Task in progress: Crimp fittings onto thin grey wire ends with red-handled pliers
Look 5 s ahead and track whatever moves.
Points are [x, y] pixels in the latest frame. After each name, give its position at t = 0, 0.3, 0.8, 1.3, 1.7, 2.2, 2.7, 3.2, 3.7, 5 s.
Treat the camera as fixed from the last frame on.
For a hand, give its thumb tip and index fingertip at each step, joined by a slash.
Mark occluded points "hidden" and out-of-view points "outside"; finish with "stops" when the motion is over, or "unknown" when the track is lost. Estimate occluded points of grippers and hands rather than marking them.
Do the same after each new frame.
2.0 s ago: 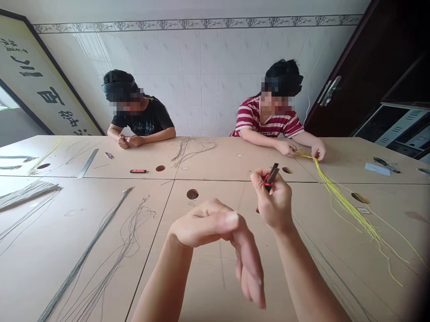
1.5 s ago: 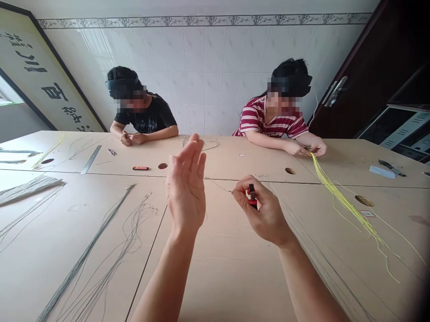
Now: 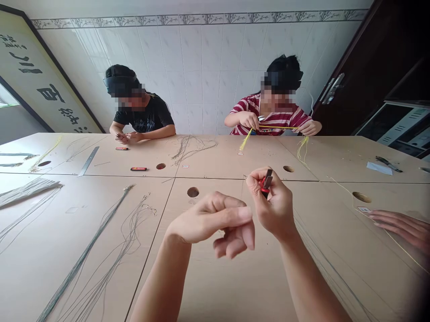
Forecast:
red-handled pliers: [266, 184] [262, 188] [256, 191] [252, 190] [251, 190] [250, 187] [247, 195] [243, 237] [248, 202] [247, 200]
thin grey wire: [245, 183] [239, 182] [236, 181] [232, 182] [232, 182] [229, 180] [222, 178] [220, 179] [232, 186] [232, 185]
left hand: [253, 210]/[249, 249] [186, 156]/[219, 157] [232, 172]/[243, 177] [226, 180]/[231, 185] [227, 182]/[229, 189] [224, 181]/[224, 188] [217, 179]/[219, 184] [217, 178]/[217, 184] [228, 182]/[228, 189] [232, 183]/[232, 191]
right hand: [250, 180]/[252, 188] [246, 183]/[249, 190] [240, 183]/[243, 190] [237, 184]/[239, 191] [236, 185]/[240, 193] [235, 185]/[235, 187] [233, 194]/[231, 191] [240, 244]/[234, 239] [247, 208]/[253, 213] [247, 206]/[253, 210]

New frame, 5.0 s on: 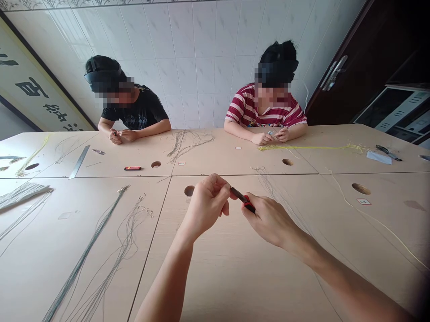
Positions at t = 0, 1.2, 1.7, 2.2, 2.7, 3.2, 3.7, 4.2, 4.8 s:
red-handled pliers: [245, 201] [246, 206] [245, 217] [241, 223] [242, 227] [248, 226] [248, 225] [252, 214] [252, 220]
thin grey wire: [230, 187] [232, 193] [228, 206] [225, 213] [224, 217] [228, 212] [232, 214] stops
left hand: [229, 186]/[229, 195] [230, 192]/[230, 198] [222, 204]/[221, 211] [216, 200]/[214, 203] [215, 202]/[212, 207] [217, 202]/[215, 201] [229, 213]/[228, 217] [229, 214]/[228, 221] [229, 216]/[227, 221]
right hand: [246, 207]/[252, 212] [247, 211]/[251, 216] [248, 221]/[253, 227] [245, 228]/[247, 234] [246, 228]/[247, 233] [253, 229]/[253, 234] [254, 229]/[252, 233] [239, 213]/[241, 221] [240, 216]/[240, 223]

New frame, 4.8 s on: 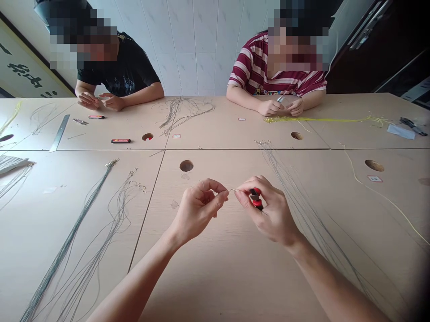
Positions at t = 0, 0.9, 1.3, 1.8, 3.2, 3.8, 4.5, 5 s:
red-handled pliers: [255, 198] [264, 203] [267, 200] [266, 199] [290, 189] [290, 191] [294, 218] [301, 208]
thin grey wire: [232, 191] [232, 194] [236, 193] [234, 194] [254, 183] [248, 188] [235, 195] [250, 207]
left hand: [227, 193]/[224, 198] [226, 191]/[224, 197] [231, 198]/[229, 204] [227, 193]/[226, 199] [145, 192]/[144, 197] [233, 213]/[228, 246] [93, 127]/[123, 96] [234, 246]/outside
right hand: [239, 193]/[239, 200] [240, 198]/[239, 204] [241, 195]/[242, 201] [241, 196]/[241, 204] [266, 182]/[265, 189] [265, 184]/[262, 192] [263, 202]/[262, 207] [271, 193]/[269, 201]

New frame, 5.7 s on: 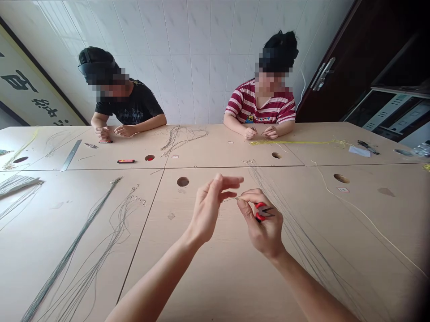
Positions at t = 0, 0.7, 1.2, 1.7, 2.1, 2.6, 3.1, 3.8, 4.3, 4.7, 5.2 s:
red-handled pliers: [261, 212] [245, 212] [241, 212] [240, 213] [239, 214] [238, 214] [237, 214] [230, 215] stops
thin grey wire: [232, 198] [224, 202] [222, 204] [219, 205] [219, 207] [218, 207] [218, 207] [212, 208] stops
left hand: [223, 173]/[242, 183] [214, 201]/[219, 209] [214, 204]/[217, 209] [213, 204]/[214, 211] [212, 204]/[214, 212] [213, 205]/[214, 212] [212, 205]/[213, 212] [209, 207]/[209, 212] stops
right hand: [241, 201]/[239, 205] [229, 204]/[228, 209] [226, 206]/[225, 211] [224, 207]/[224, 213] [223, 208]/[223, 213] [223, 209]/[223, 214] [222, 210]/[222, 214] [233, 219]/[233, 223] stops

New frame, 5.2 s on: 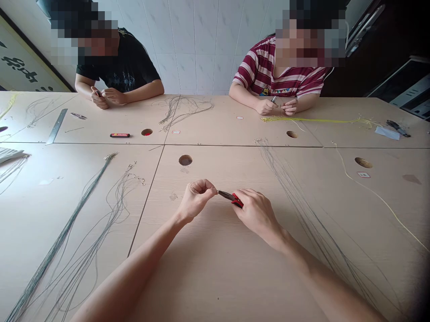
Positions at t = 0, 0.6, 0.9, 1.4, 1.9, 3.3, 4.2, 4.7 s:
left hand: [216, 190]/[214, 196] [215, 190]/[212, 195] [216, 192]/[213, 197] [214, 192]/[212, 197] [215, 193]/[213, 197] [211, 201]/[202, 205] [213, 201]/[207, 209] [215, 200]/[213, 207]

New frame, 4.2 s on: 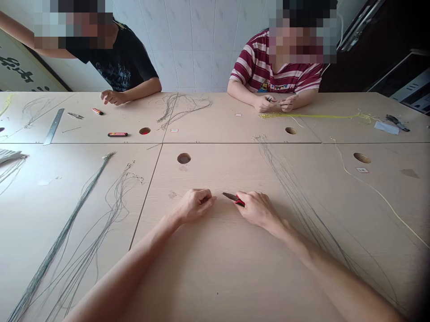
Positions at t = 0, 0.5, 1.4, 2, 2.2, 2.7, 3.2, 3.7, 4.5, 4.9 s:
red-handled pliers: [236, 199] [236, 198] [236, 197] [233, 204] [233, 205] [233, 205] [239, 200] [242, 179] [259, 175] [260, 175]
thin grey wire: [219, 194] [219, 193] [217, 187] [216, 198] [216, 198] [214, 198] [206, 192] [217, 178] [226, 177] [226, 177]
left hand: [212, 199]/[205, 206] [214, 197]/[211, 204] [199, 173]/[199, 182] [212, 172]/[205, 181] [213, 174]/[204, 182] [211, 172]/[201, 181] [178, 167]/[173, 174] [204, 149]/[200, 166] [233, 170]/[218, 184] [233, 171]/[218, 185]
right hand: [237, 201]/[241, 207] [237, 201]/[240, 207] [234, 198]/[241, 206] [235, 207]/[238, 212] [235, 206]/[237, 211] [234, 206]/[237, 212] [240, 201]/[245, 207] [225, 180]/[223, 182] [229, 177]/[234, 175] [230, 178]/[235, 176]

